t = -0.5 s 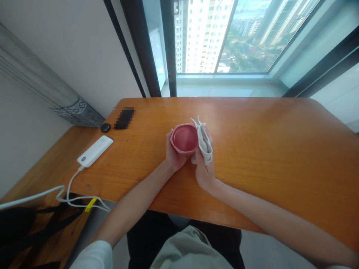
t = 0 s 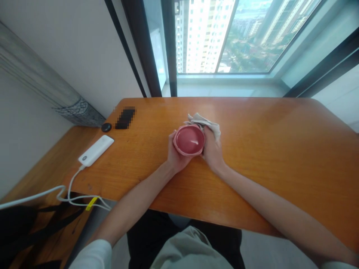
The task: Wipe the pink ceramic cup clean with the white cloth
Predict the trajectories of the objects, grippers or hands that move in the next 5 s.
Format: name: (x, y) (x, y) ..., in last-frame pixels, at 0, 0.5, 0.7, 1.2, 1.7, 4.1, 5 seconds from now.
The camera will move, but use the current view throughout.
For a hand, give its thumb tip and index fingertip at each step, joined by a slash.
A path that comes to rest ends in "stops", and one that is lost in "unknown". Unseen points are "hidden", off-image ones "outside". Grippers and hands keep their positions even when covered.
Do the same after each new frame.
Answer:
pink ceramic cup: (189, 140) (188, 142) (189, 141) (197, 142) (186, 144) (179, 166) (192, 137)
white cloth: hidden hidden (210, 142) (216, 140) (196, 140) (192, 167) (226, 168)
left hand: (176, 129)/(189, 129) (174, 130)/(188, 130) (173, 128)/(185, 131) (181, 130)/(188, 130) (185, 135)/(185, 129) (193, 173)/(191, 155) (186, 128)/(189, 128)

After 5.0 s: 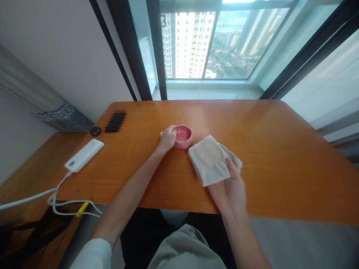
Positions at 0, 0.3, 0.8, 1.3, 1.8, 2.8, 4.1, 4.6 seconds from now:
white cloth: (213, 161) (208, 166) (181, 180) (186, 172) (183, 192) (174, 179) (176, 183) (174, 185)
left hand: (177, 128)/(180, 129) (178, 137)/(180, 128) (169, 170)/(174, 171) (147, 177)/(154, 179) (147, 203)/(152, 202) (145, 157)/(154, 153) (135, 188)/(144, 184) (132, 203)/(140, 199)
right hand: (230, 158)/(216, 150) (222, 164)/(210, 153) (193, 198)/(184, 174) (216, 180)/(205, 180) (225, 198)/(217, 194) (202, 166)/(202, 167) (211, 200)/(205, 200) (210, 214)/(200, 209)

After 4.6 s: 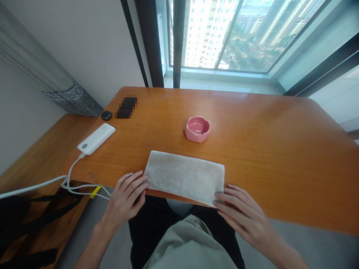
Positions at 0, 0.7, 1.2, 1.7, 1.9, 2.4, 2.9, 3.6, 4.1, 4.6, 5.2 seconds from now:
pink ceramic cup: (197, 129) (197, 129) (197, 129) (197, 129) (197, 129) (197, 129) (197, 129) (188, 123) (157, 97) stops
white cloth: (184, 177) (185, 181) (170, 175) (165, 174) (169, 170) (198, 166) (196, 168) (196, 168) (196, 168) (172, 150) (138, 138)
left hand: (144, 190)/(152, 187) (215, 211)/(219, 212) (153, 183)/(152, 187) (142, 179)/(140, 175) (148, 180)/(153, 170) (185, 171)/(186, 169) (167, 120)/(165, 112) (180, 125)/(187, 128) (165, 101)/(166, 98) (189, 167)/(191, 144) (184, 127)/(182, 113)
right hand: (226, 210)/(215, 204) (235, 187)/(223, 179) (174, 158)/(172, 153) (162, 159)/(154, 149) (162, 193)/(155, 169) (205, 180)/(192, 163) (221, 126)/(225, 117) stops

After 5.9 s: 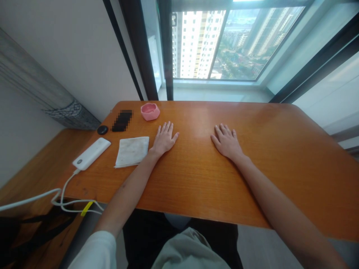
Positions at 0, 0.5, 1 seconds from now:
left hand: (178, 133)/(173, 123) (177, 133)/(173, 124) (168, 117)/(163, 111)

